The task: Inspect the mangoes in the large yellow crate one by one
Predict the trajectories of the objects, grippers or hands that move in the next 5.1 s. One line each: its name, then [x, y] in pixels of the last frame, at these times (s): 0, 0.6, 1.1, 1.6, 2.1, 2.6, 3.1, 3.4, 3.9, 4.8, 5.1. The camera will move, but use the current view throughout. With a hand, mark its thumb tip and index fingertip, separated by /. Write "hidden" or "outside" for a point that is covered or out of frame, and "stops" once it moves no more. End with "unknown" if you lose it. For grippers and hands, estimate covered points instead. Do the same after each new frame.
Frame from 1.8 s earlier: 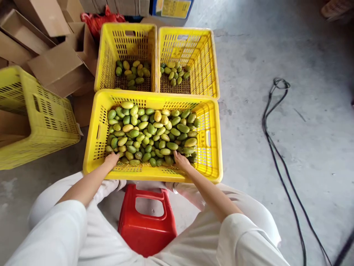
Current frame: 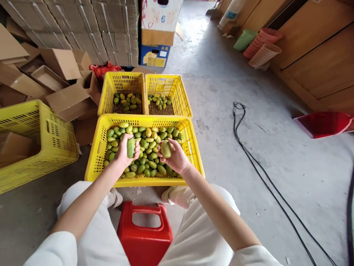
large green mango: [131, 147] [134, 153] [135, 149] [133, 143] [142, 140] [141, 135] [136, 142] [134, 154] [141, 166] [137, 152] [139, 151]
small yellow-green mango: [165, 149] [167, 150] [163, 142] [164, 137] [162, 136] [160, 133] [166, 141] [165, 150] [161, 165] [168, 152] [173, 143]
left hand: [134, 132]/[133, 141] [139, 141]/[136, 144] [137, 138]/[140, 138] [134, 130]/[135, 133] [139, 135]/[143, 130] [139, 129]/[138, 127] [132, 133]/[135, 135] [132, 149]/[136, 144] [142, 166]/[137, 162] [134, 147]/[136, 143] [136, 145]/[133, 144]
right hand: [164, 137]/[162, 142] [167, 140]/[161, 141] [160, 130]/[160, 134] [164, 130]/[160, 128] [165, 132]/[163, 130] [163, 130]/[163, 129] [166, 132]/[165, 138] [164, 141]/[162, 141] [164, 159]/[162, 160] [167, 147]/[167, 141] [173, 135]/[172, 137]

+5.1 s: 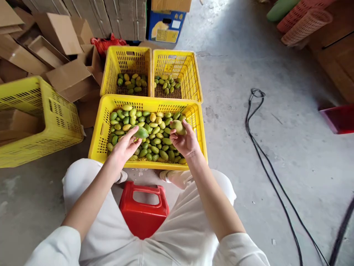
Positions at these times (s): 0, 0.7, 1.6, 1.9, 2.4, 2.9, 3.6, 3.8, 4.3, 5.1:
large green mango: [141, 133] [138, 129] [137, 122] [141, 121] [140, 124] [138, 119] [139, 122] [141, 121] [141, 126] [143, 125]
small yellow-green mango: [178, 127] [171, 127] [168, 129] [170, 129] [169, 129] [169, 128] [169, 127] [169, 124] [168, 126] [164, 125]
left hand: [138, 127]/[135, 125] [136, 123]/[141, 121] [135, 116]/[142, 116] [142, 117]/[143, 117] [143, 120]/[137, 119] [141, 115]/[133, 117] [140, 118]/[139, 119] [144, 117]/[139, 119] [143, 124]/[145, 116] [140, 116]/[146, 116]
right hand: [179, 118]/[177, 120] [174, 119]/[171, 121] [171, 124]/[172, 121] [173, 125]/[173, 121] [170, 123]/[168, 120] [171, 120]/[171, 121] [168, 117]/[170, 120] [171, 116]/[169, 118] [173, 117]/[164, 119] [167, 118]/[163, 116]

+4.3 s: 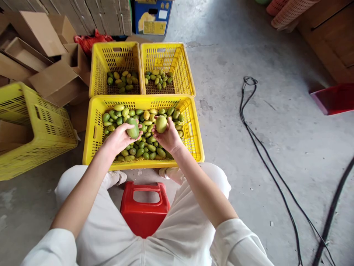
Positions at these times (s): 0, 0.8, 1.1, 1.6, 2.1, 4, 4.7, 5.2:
small yellow-green mango: [161, 124] [156, 124] [157, 127] [157, 126] [155, 128] [155, 127] [157, 129] [153, 125]
left hand: [134, 126]/[136, 117] [131, 117]/[137, 117] [127, 117]/[137, 118] [137, 122]/[139, 121] [141, 125]/[138, 122] [131, 116]/[139, 121] [136, 117]/[138, 121] [131, 114]/[138, 122]
right hand: [165, 115]/[156, 117] [158, 117]/[154, 115] [154, 118]/[155, 116] [158, 116]/[154, 121] [149, 121]/[152, 120] [153, 116]/[153, 124] stops

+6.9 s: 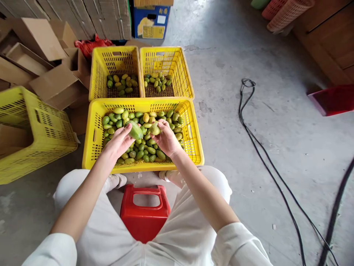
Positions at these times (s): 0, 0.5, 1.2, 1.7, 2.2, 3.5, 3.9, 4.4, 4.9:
large green mango: [136, 131] [134, 130] [137, 133] [131, 132] [137, 132] [127, 133] [130, 132] [134, 127] [139, 127]
left hand: [133, 123]/[132, 115] [131, 121]/[138, 119] [134, 123]/[136, 120] [130, 118]/[135, 123] [137, 124]/[131, 127] [125, 122]/[135, 123] [123, 118]/[136, 121] [139, 125]/[141, 123] [140, 125]/[139, 122]
right hand: [155, 120]/[160, 123] [157, 122]/[154, 116] [163, 114]/[157, 117] [157, 120]/[153, 124] [158, 122]/[158, 123] [156, 122]/[157, 125] [163, 122]/[157, 126] [158, 118]/[156, 123] [156, 119]/[158, 124]

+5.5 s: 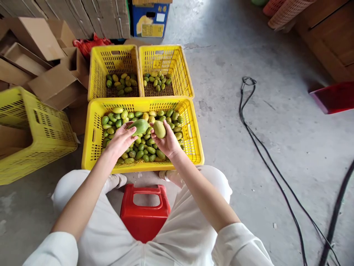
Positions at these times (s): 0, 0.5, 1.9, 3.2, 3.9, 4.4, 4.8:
large green mango: [139, 127] [133, 128] [126, 129] [130, 134] [124, 134] stops
left hand: [138, 127]/[134, 118] [128, 119]/[135, 116] [125, 121]/[134, 123] [132, 119]/[139, 123] [127, 116]/[128, 125] [124, 123]/[128, 124] [122, 119]/[127, 125]
right hand: [159, 117]/[157, 120] [157, 122]/[158, 120] [162, 118]/[160, 121] [154, 115]/[148, 125] [158, 119]/[155, 123] [154, 120]/[157, 127] [157, 118]/[153, 127]

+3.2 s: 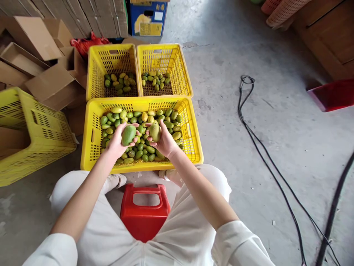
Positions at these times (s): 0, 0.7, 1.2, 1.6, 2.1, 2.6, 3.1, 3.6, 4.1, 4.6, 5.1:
large green mango: [128, 134] [122, 135] [123, 134] [123, 134] [125, 133] [126, 135] [129, 133] [128, 125] [128, 128] [133, 128] [137, 127]
left hand: [130, 119]/[138, 123] [125, 116]/[126, 125] [123, 123]/[126, 124] [121, 119]/[125, 125] [123, 127]/[127, 124] [118, 126]/[128, 124] [130, 122]/[131, 122] [123, 120]/[132, 117] [132, 123]/[132, 124] [135, 125]/[134, 125] [135, 126]/[132, 124]
right hand: [152, 115]/[146, 125] [157, 119]/[154, 123] [152, 120]/[156, 127] [156, 117]/[151, 126] [150, 121]/[157, 126] [151, 121]/[151, 126] [150, 122]/[154, 125] [159, 115]/[153, 123] [155, 115]/[150, 123] [153, 116]/[152, 125] [155, 117]/[157, 123]

